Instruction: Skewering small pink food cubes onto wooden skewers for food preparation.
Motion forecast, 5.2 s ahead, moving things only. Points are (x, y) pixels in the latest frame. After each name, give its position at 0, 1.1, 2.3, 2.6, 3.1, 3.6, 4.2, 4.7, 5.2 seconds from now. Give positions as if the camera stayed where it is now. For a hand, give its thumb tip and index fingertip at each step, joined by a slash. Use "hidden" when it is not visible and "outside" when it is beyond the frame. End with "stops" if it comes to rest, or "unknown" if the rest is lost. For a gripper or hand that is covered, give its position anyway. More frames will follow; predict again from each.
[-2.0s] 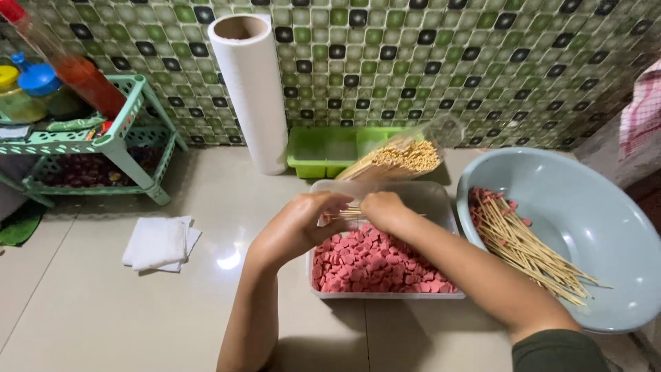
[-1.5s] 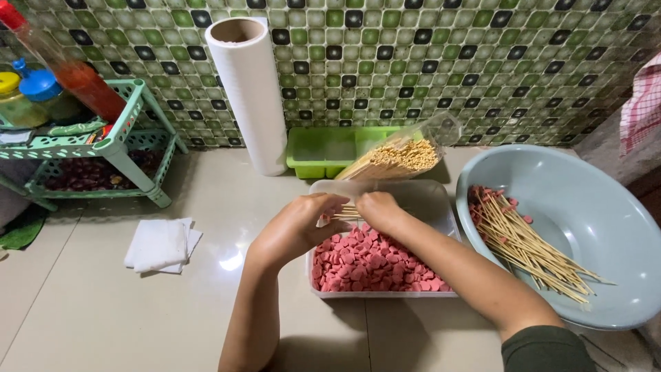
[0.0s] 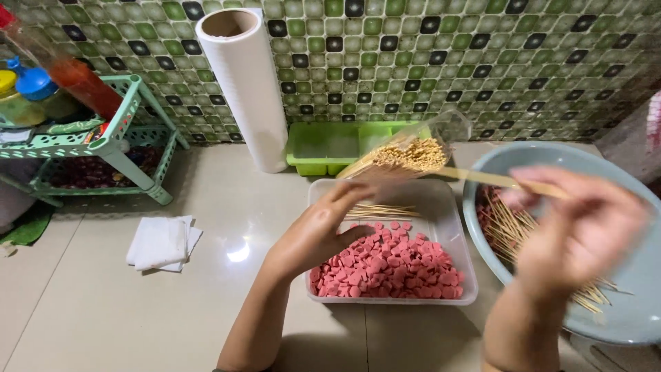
wooden skewer: (496, 180) (472, 221) (452, 228) (455, 228) (457, 231) (457, 236) (396, 210) (360, 213) hidden
small pink food cube: hidden hidden (371, 218) (372, 217) (375, 222) (385, 229) (328, 214) hidden hidden
left hand: (369, 231)/(378, 191) (352, 243)/(356, 253) (373, 230)/(381, 206) (373, 229)/(377, 203) (380, 234)/(373, 218) (386, 241)/(378, 229) (348, 225)/(341, 201) (346, 235)/(336, 213) (353, 232)/(349, 212)
right hand: (580, 187)/(579, 190) (509, 237)/(461, 216) (478, 240)/(448, 223) (478, 238)/(449, 221) (479, 240)/(448, 225) (474, 242)/(438, 229) (430, 212)/(424, 217) (365, 195)/(367, 208) (418, 165)/(417, 153)

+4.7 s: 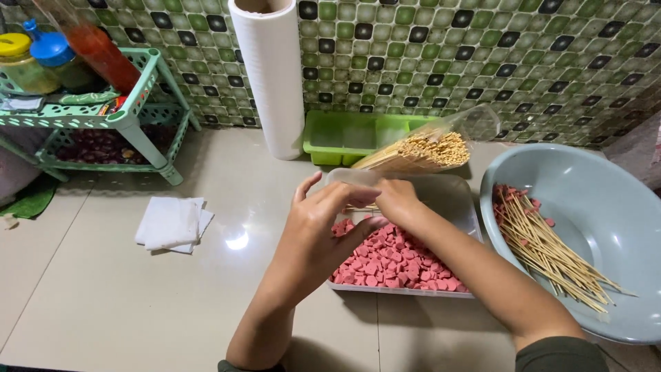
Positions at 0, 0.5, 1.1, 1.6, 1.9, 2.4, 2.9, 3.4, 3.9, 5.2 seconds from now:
wooden skewer: hidden hidden hidden (488, 155) (500, 212) (488, 220) (514, 236) (513, 241) (484, 224) (468, 233)
small pink food cube: hidden hidden hidden hidden hidden hidden hidden hidden (403, 198) (407, 218)
left hand: (380, 225)/(372, 202) (386, 222)/(383, 201) (389, 220)/(385, 204) (388, 217)/(384, 201) (398, 219)/(398, 184) (404, 229)/(400, 231) (383, 246)/(377, 244) (353, 237)/(360, 247) (404, 204)/(406, 190) (409, 232)/(412, 211)
right hand: (378, 189)/(379, 202) (440, 160)/(440, 149) (457, 157)/(442, 150) (514, 155)/(510, 154) (608, 243)/(604, 240) (577, 247)/(559, 242) (524, 249)/(515, 236) (519, 251)/(507, 238) (515, 243)/(490, 214) (494, 248)/(462, 221)

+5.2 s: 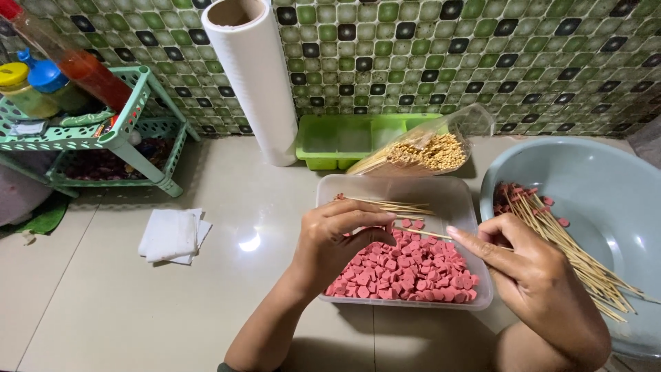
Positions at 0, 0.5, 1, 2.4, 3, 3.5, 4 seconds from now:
wooden skewer: (460, 239) (398, 205) hidden hidden hidden hidden hidden
wooden skewer: hidden hidden hidden (510, 233) (496, 242) (496, 248) (476, 235)
small pink food cube: (390, 226) (341, 202) hidden hidden hidden hidden hidden
left hand: (394, 240)/(394, 219) (342, 224)/(334, 187) (345, 234)/(333, 184) (391, 248)/(399, 241) (373, 231)/(373, 237) (357, 244)/(365, 239) (362, 193)/(377, 182)
right hand: (489, 254)/(452, 227) (432, 202)/(421, 211) (392, 193)/(382, 193) (632, 237)/(626, 227) (529, 262)/(488, 239) (519, 264)/(491, 241) (512, 252)/(479, 230)

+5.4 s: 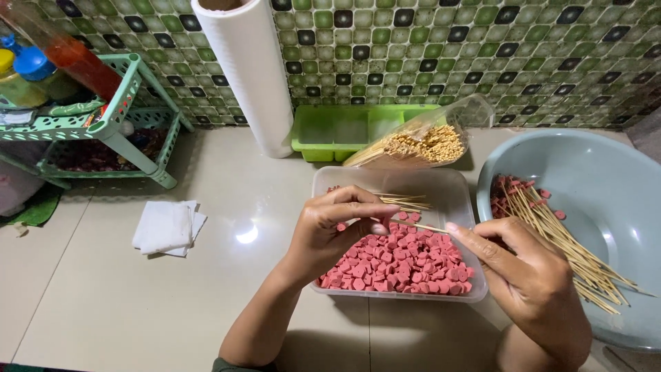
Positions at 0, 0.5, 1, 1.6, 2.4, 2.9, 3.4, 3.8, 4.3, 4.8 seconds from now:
wooden skewer: (458, 234) (397, 204) hidden hidden hidden hidden hidden hidden hidden hidden
wooden skewer: hidden hidden hidden hidden (539, 154) (487, 214) (466, 229) (482, 233) (466, 225) (449, 224)
small pink food cube: (386, 219) (331, 194) hidden hidden hidden hidden hidden hidden hidden hidden
left hand: (383, 228)/(394, 206) (321, 207)/(311, 163) (325, 220)/(311, 174) (336, 221)/(330, 185) (362, 221)/(369, 187) (369, 224)/(372, 219) (374, 237)/(379, 211) (355, 245)/(348, 246) (376, 213)/(381, 209) (366, 203)/(374, 184)
right hand: (484, 243)/(454, 226) (426, 209)/(426, 212) (378, 189)/(372, 184) (435, 144)/(431, 133) (623, 177)/(613, 168) (602, 213)/(625, 206) (492, 236)/(471, 231) (492, 239)/(486, 232) (499, 248)/(468, 223) (498, 249)/(450, 223)

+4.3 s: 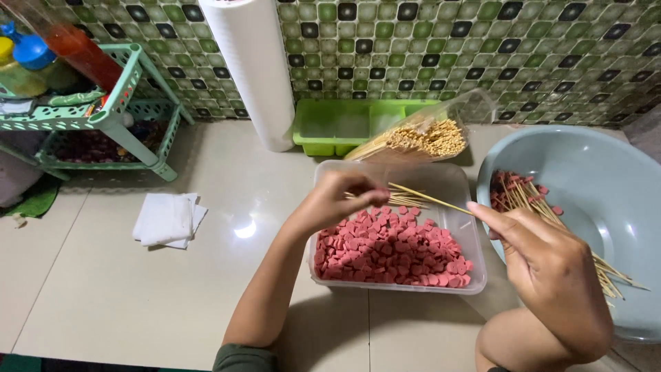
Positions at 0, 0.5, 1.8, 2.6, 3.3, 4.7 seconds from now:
wooden skewer: (470, 212) (454, 210) (462, 215) (465, 214) (461, 216) (458, 217)
left hand: (381, 201)/(385, 197) (373, 188)/(381, 170) (385, 206)/(389, 182) (387, 208)/(392, 182) (389, 205)/(393, 181) (385, 205)/(389, 186)
right hand: (503, 234)/(472, 209) (501, 235)/(455, 209) (507, 234)/(462, 208) (507, 237)/(464, 209) (509, 236)/(459, 211) (507, 239)/(458, 212)

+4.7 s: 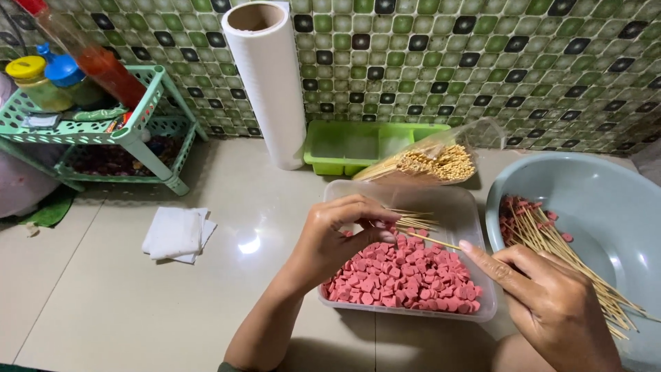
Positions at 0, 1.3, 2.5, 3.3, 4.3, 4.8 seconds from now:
wooden skewer: (465, 249) (379, 207) hidden hidden hidden hidden
wooden skewer: hidden hidden (478, 153) (494, 253) (496, 271) (488, 266)
small pink food cube: (389, 227) (344, 204) hidden hidden hidden hidden
left hand: (392, 236)/(397, 217) (356, 224)/(349, 177) (370, 231)/(373, 196) (393, 250)/(399, 241) (348, 254)/(353, 253) (379, 238)/(384, 228)
right hand: (514, 274)/(464, 245) (397, 208)/(391, 208) (511, 148)/(505, 152) (533, 263)/(554, 222) (536, 288)/(489, 254) (505, 278)/(482, 247)

